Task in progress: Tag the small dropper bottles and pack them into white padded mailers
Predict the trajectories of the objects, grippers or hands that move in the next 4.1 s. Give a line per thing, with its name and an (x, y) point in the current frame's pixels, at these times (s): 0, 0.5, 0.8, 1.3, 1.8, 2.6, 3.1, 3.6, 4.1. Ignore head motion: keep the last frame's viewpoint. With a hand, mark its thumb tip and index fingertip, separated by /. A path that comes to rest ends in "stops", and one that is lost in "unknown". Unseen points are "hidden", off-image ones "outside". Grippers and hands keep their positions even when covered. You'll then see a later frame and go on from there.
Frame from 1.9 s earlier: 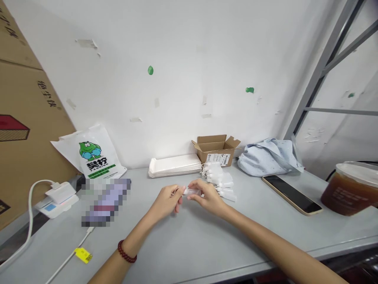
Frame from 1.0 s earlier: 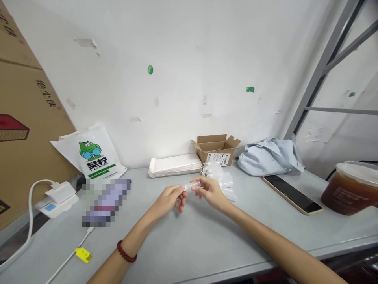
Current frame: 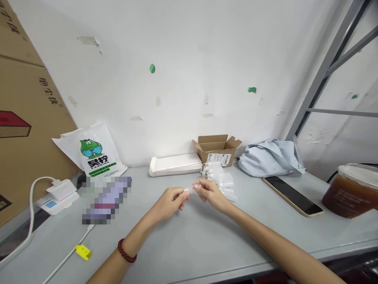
small clear dropper bottle: (190, 191) (191, 193) (192, 195) (192, 189) (196, 197) (196, 180) (194, 185) stops
left hand: (191, 192)/(187, 204) (189, 192)/(188, 206) (191, 199)/(184, 210) (190, 190)/(189, 207) (193, 192)/(186, 208) (184, 183)/(183, 193) stops
right hand: (194, 186)/(194, 191) (194, 188)/(196, 195) (192, 188)/(200, 197) (192, 187)/(190, 189) (194, 185)/(196, 203) (196, 181)/(193, 181) (194, 184)/(192, 187) stops

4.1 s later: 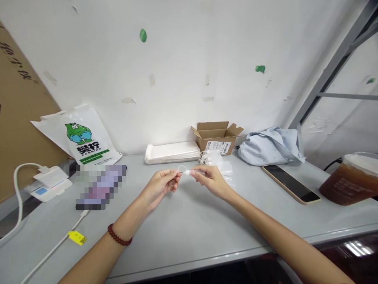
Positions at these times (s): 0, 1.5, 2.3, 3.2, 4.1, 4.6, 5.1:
small clear dropper bottle: (192, 173) (190, 176) (189, 173) (189, 175) (186, 181) (170, 174) (172, 173)
left hand: (180, 170)/(180, 178) (182, 172)/(182, 181) (179, 171)/(180, 176) (176, 168)/(177, 176) (177, 180)/(174, 187) (160, 160)/(158, 150) (174, 175)/(177, 172)
right hand: (191, 172)/(189, 176) (189, 174)/(188, 180) (189, 172)/(189, 178) (188, 174)/(186, 177) (187, 180)/(185, 174) (214, 155)/(209, 152) (213, 158)/(210, 152)

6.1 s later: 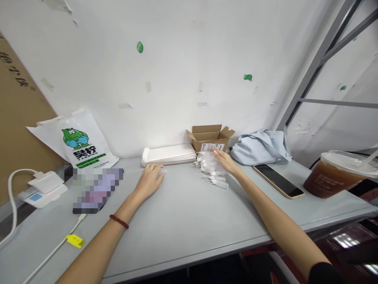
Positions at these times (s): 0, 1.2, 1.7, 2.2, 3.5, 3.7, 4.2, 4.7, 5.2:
small clear dropper bottle: hidden (208, 157) (204, 212) (197, 180) (193, 182) (193, 183) stops
left hand: (164, 173)/(165, 167) (170, 173)/(172, 169) (192, 200)/(192, 202) (181, 182)/(180, 192) (185, 181)/(184, 191) (186, 182)/(184, 192) (185, 185)/(182, 195) (185, 185)/(182, 196) (184, 185)/(182, 191)
right hand: (215, 150)/(209, 150) (209, 154)/(206, 152) (201, 217)/(204, 207) (195, 181)/(196, 186) (191, 182)/(194, 189) (190, 184)/(194, 191) (189, 187)/(193, 193) stops

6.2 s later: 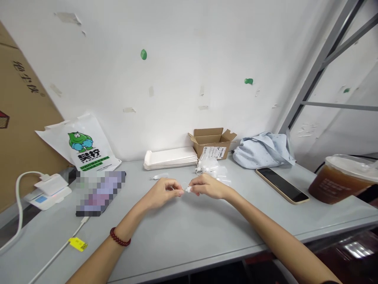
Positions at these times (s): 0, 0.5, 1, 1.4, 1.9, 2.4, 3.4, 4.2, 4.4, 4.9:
small clear dropper bottle: (191, 189) (191, 192) (166, 186) (161, 180) (162, 176) stops
left hand: (184, 192)/(182, 195) (185, 193)/(185, 198) (157, 187)/(154, 192) (151, 181)/(150, 185) (153, 178)/(153, 182) (158, 177)/(158, 170) (180, 178)/(181, 182) (183, 181)/(186, 182) (184, 181)/(187, 185) (184, 185)/(187, 193)
right hand: (190, 190)/(196, 197) (190, 193)/(192, 199) (203, 170)/(201, 172) (208, 167)/(202, 163) (210, 166)/(206, 159) (213, 163)/(207, 160) (197, 169)/(194, 168) (195, 170)/(193, 169) (195, 170)/(193, 170) (194, 174)/(190, 175)

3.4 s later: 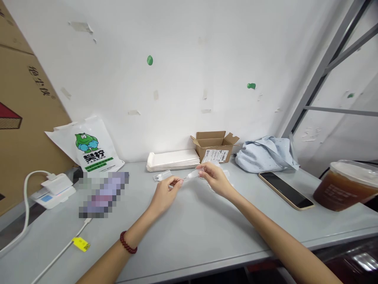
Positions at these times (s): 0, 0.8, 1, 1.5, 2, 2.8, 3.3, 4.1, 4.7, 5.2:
left hand: (183, 181)/(184, 184) (186, 183)/(189, 185) (186, 183)/(189, 188) (186, 188)/(190, 195) (185, 189)/(187, 198) (183, 187)/(185, 194) (184, 187)/(187, 187) (182, 184)/(183, 190) (179, 177)/(183, 184) (183, 184)/(182, 190)
right hand: (200, 172)/(197, 170) (198, 173)/(196, 172) (198, 173)/(196, 173) (197, 177)/(193, 178) (196, 179)/(191, 179) (197, 177)/(192, 177) (200, 172)/(196, 173) (198, 176)/(196, 175) (198, 174)/(196, 174) (195, 178)/(193, 177)

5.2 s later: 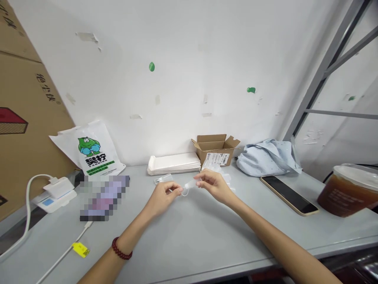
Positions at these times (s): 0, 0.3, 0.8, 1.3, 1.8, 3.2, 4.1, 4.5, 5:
small clear dropper bottle: (191, 184) (191, 186) (167, 184) (166, 184) (166, 183) (167, 181) hidden hidden hidden
small clear dropper bottle: hidden hidden hidden hidden (212, 176) (194, 183) stops
left hand: (184, 188)/(183, 195) (184, 190)/(183, 196) (157, 186)/(154, 191) (159, 186)/(157, 188) (160, 184)/(157, 186) (185, 187)/(187, 192) stops
right hand: (196, 182)/(194, 180) (195, 183)/(193, 182) (215, 166)/(214, 166) (218, 169)/(214, 168) (218, 176)/(213, 174) (195, 181)/(198, 191) (197, 178)/(200, 191) stops

